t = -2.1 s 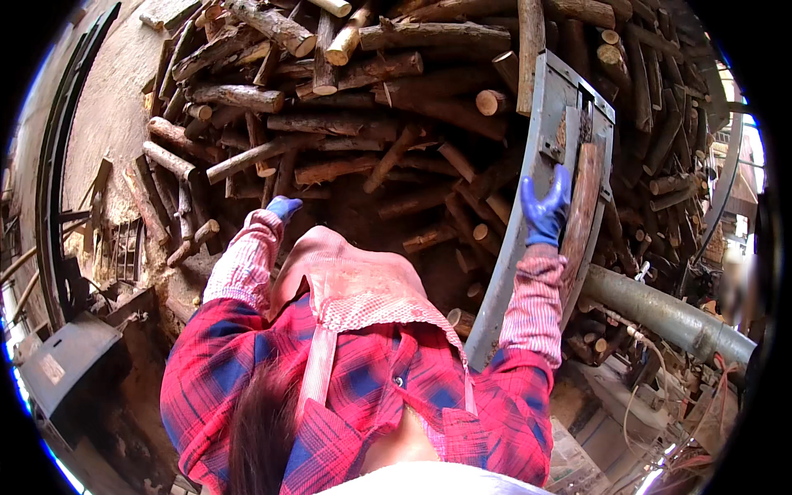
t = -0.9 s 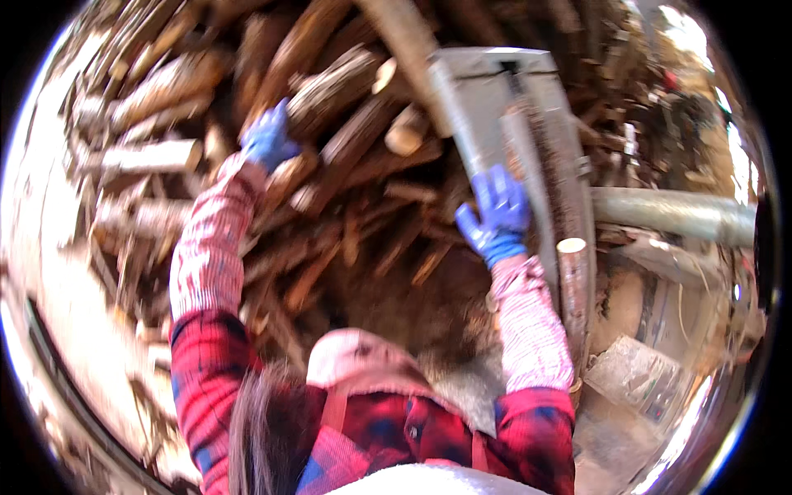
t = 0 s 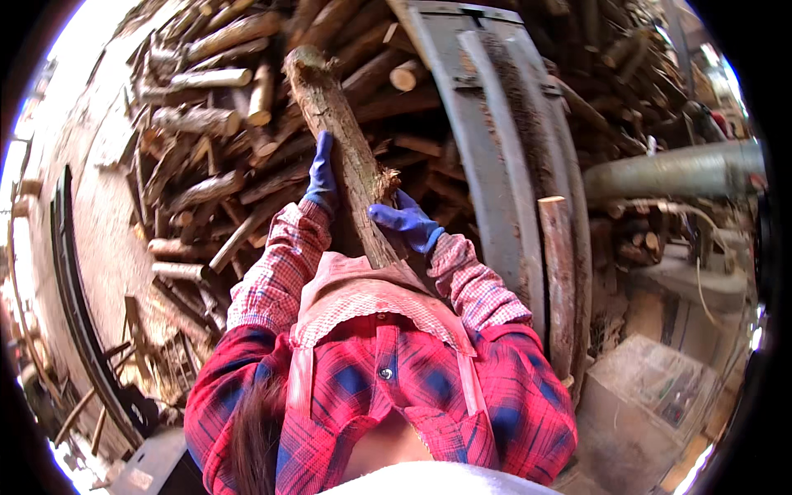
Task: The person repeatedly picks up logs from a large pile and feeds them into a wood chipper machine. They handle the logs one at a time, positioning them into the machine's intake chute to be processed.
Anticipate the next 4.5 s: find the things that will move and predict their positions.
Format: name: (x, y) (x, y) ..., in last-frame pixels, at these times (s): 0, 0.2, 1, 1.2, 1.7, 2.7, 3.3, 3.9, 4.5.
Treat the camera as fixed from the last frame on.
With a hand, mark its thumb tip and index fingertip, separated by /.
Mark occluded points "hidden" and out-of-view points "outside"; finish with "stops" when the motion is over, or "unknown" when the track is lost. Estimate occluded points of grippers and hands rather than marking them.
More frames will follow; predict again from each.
thick rough log with branch stub: (346, 155) (460, 120) (551, 158) (541, 149) (541, 149) (541, 149) (541, 149) hidden hidden
yellowish peeled log: (261, 93) (261, 93) (261, 93) (261, 93) (266, 90) (308, 190) (564, 102) (526, 121) (526, 121)
left hand: (325, 132)/(353, 133) (448, 96)/(460, 101) (307, 240)/(300, 244) (289, 247)/(289, 247) (272, 113)/(251, 118) (303, 235)/(312, 226) (426, 230)/(411, 196) (314, 195)/(307, 196) (279, 138)/(252, 146)
right hand: (374, 209)/(372, 187) (457, 200)/(499, 167) (569, 208)/(596, 194) (545, 152)/(583, 136) (454, 103)/(467, 77) (310, 187)/(318, 180) (543, 118)/(569, 88) (474, 131)/(496, 98) (461, 127)/(472, 100)

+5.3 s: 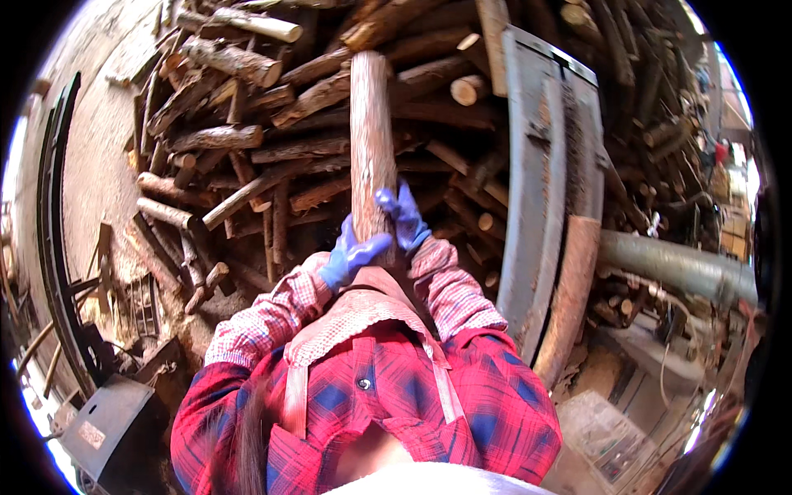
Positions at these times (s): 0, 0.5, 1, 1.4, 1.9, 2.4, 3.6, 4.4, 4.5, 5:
straight grey-brown log: (371, 148) (590, 143) (577, 175) (575, 175) (575, 175) (575, 175) (575, 175) hidden hidden hidden
thick log with flaky pale bark: (231, 62) (231, 62) (231, 62) (231, 62) (244, 64) (201, 113) (610, 144) (573, 174) stops
left hand: (384, 237)/(369, 207) (429, 261)/(420, 230) (331, 255)/(314, 243) (271, 146)/(268, 157) (253, 65)/(246, 75) (200, 149)/(216, 145) (493, 254)/(493, 205) (248, 167)/(248, 177) (238, 154)/(240, 164) (228, 128)/(224, 148)
right hand: (382, 194)/(384, 171) (574, 181)/(607, 160) (560, 191)/(593, 167) (523, 174)/(548, 148) (539, 184)/(562, 163) (335, 146)/(349, 124) (586, 155)/(624, 149) (513, 195)/(546, 172) (515, 200)/(547, 177) (529, 197)/(561, 176)

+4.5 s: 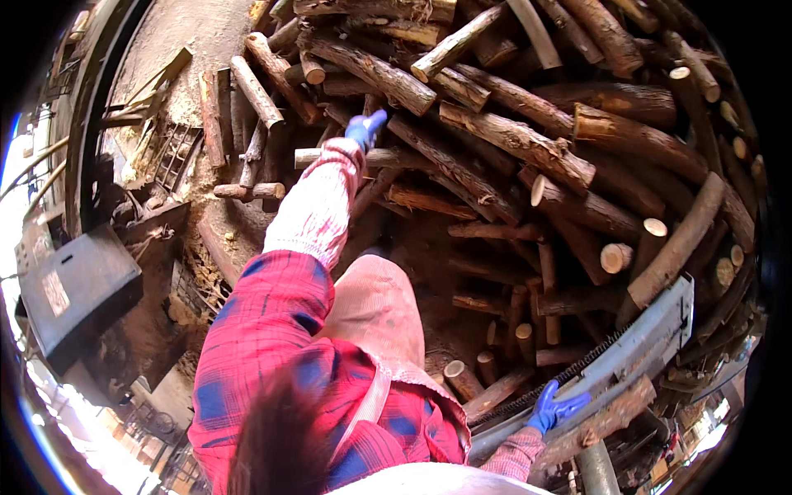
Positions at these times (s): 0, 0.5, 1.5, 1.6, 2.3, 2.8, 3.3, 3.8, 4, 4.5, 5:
thick rough brown log: (369, 71) (377, 72) (560, 410) (592, 419) (620, 441) (596, 423) (607, 428) (599, 422) stops
knotty log with peeling bark: (520, 145) (520, 145) (520, 145) (520, 145) (520, 145) (520, 145) (520, 145) (520, 145) (520, 145) (528, 154) (496, 229)
left hand: (385, 115)/(379, 126) (391, 66)/(368, 76) (465, 383)/(517, 338) (514, 336)/(540, 315) (589, 422)/(615, 380) (599, 395)/(618, 358) (347, 254)/(341, 244) (454, 173)/(452, 178) (499, 118)/(482, 137) (507, 116)/(516, 126) (511, 209)/(507, 193)
right hand: (557, 385)/(587, 395) (566, 392)/(593, 406) (591, 389)/(596, 348) (557, 417)/(589, 392) (530, 420)/(580, 412) (568, 417)/(599, 420) (594, 401)/(620, 405) (605, 348)/(632, 353) (603, 355)/(629, 359) (602, 364)/(627, 367) (481, 317)/(537, 292)

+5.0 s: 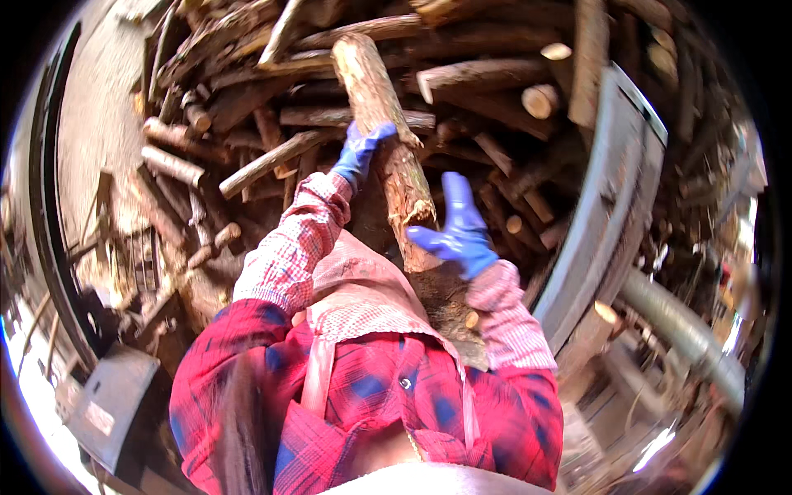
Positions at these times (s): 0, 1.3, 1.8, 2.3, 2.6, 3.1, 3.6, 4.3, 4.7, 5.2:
knotty log with peeling bark: (386, 148) (642, 210) (623, 284) (623, 284) (623, 284) (623, 284) (623, 284) hidden hidden hidden
pale log with ragged knot: (291, 66) (291, 66) (291, 66) (289, 87) (308, 143) (606, 261) (642, 239) (561, 218) stops
long slender tan log: (275, 158) (275, 158) (275, 158) (275, 158) (275, 158) (275, 158) (275, 158) (274, 157) (304, 174) (431, 188)
left hand: (384, 124)/(380, 116) (329, 172)/(325, 179) (311, 65)/(313, 88) (311, 91)/(313, 93) (318, 165)/(330, 167) (533, 293)/(534, 228) (486, 274)/(480, 224) (285, 178)/(271, 158) (305, 212)/(305, 207) (404, 171)/(425, 173)
right hand: (417, 228)/(454, 174) (615, 196)/(637, 180) (592, 155)/(606, 138) (597, 163)/(612, 149) (515, 133)/(546, 114) (560, 219)/(581, 190) (612, 245)/(635, 241) (443, 263)/(461, 238) (445, 262)/(459, 247) (424, 236)/(433, 213)

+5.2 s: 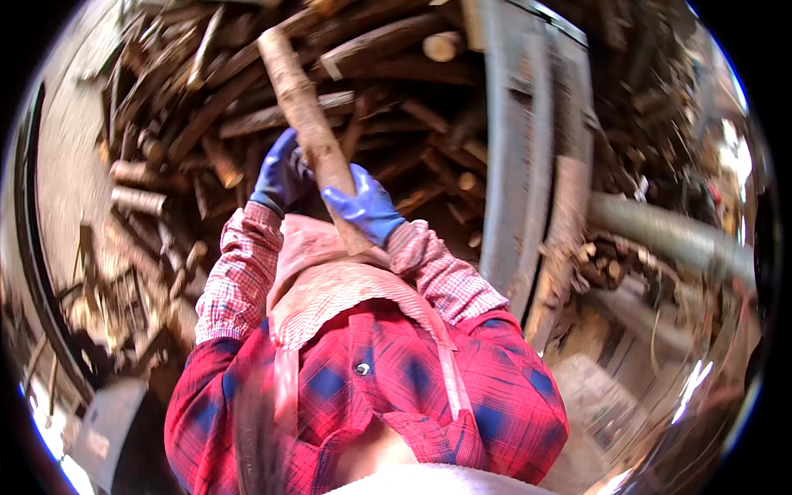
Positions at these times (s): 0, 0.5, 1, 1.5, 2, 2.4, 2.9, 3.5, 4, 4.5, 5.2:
long slender tan log: (312, 136) (632, 146) (569, 117) (537, 115) (537, 115) (537, 115) (537, 115) hidden hidden hidden hidden
long reddish log with grey patches: (272, 118) (272, 118) (272, 118) (272, 118) (294, 116) (284, 125) (501, 42) (565, 67) (565, 207) stops
slender orange-brown log: (355, 127) (355, 127) (355, 127) (355, 127) (355, 127) (355, 127) (355, 127) (355, 127) (355, 127) (354, 139) (357, 79)
left hand: (292, 132)/(318, 133) (573, 164)/(562, 105) (290, 188)/(268, 184) (282, 150)/(267, 142) (286, 133)/(291, 120) (281, 151)/(284, 141) (510, 59)/(498, 52) (347, 148)/(329, 140) (261, 206)/(256, 211) (252, 242)/(252, 246) (351, 95)/(377, 88)
right hand: (328, 191)/(341, 173) (609, 142)/(632, 129) (559, 168)/(583, 163) (502, 142)/(521, 118) (510, 150)/(534, 124) (486, 144)/(512, 114) (461, 120)/(513, 90) (550, 106)/(583, 95) (366, 115)/(382, 92) (362, 142)/(374, 127) (489, 68)/(488, 57)

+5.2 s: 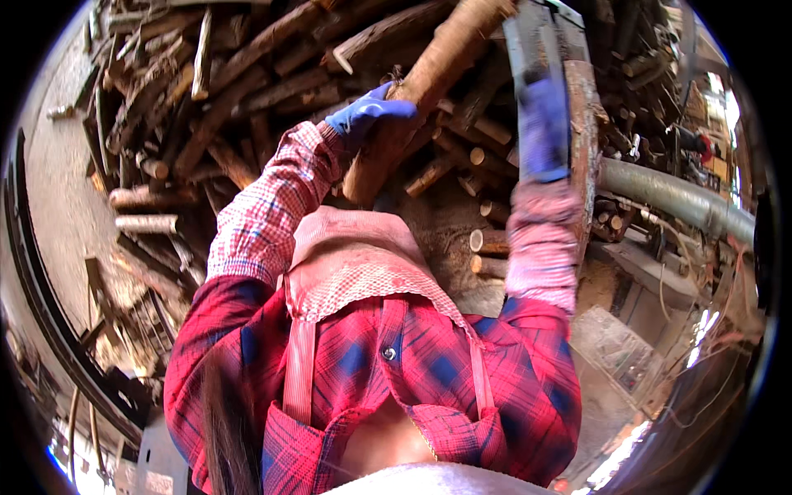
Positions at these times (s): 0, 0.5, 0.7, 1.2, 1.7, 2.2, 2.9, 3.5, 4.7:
slender orange-brown log: (415, 93) (487, 89) (542, 106) (643, 75) (581, 90) (577, 115) stops
slender log with orange streaks: (231, 163) (231, 163) (231, 163) (231, 163) (231, 163) (229, 155) (249, 60) (556, 19) (571, 44)
left hand: (406, 107)/(421, 95) (468, 54)/(481, 70) (523, 72)/(521, 74) (516, 110)/(494, 81) (308, 231)/(299, 237) (261, 168)/(264, 181) (269, 97)/(276, 102) (507, 101)/(508, 87) (310, 126)/(308, 131)
right hand: (534, 88)/(528, 73) (463, 175)/(484, 145) (505, 174)/(504, 137) (603, 86)/(625, 84) (565, 102)/(593, 89) (382, 201)/(392, 185) (328, 148)/(328, 151) (518, 45)/(526, 33) (561, 69)/(576, 71)

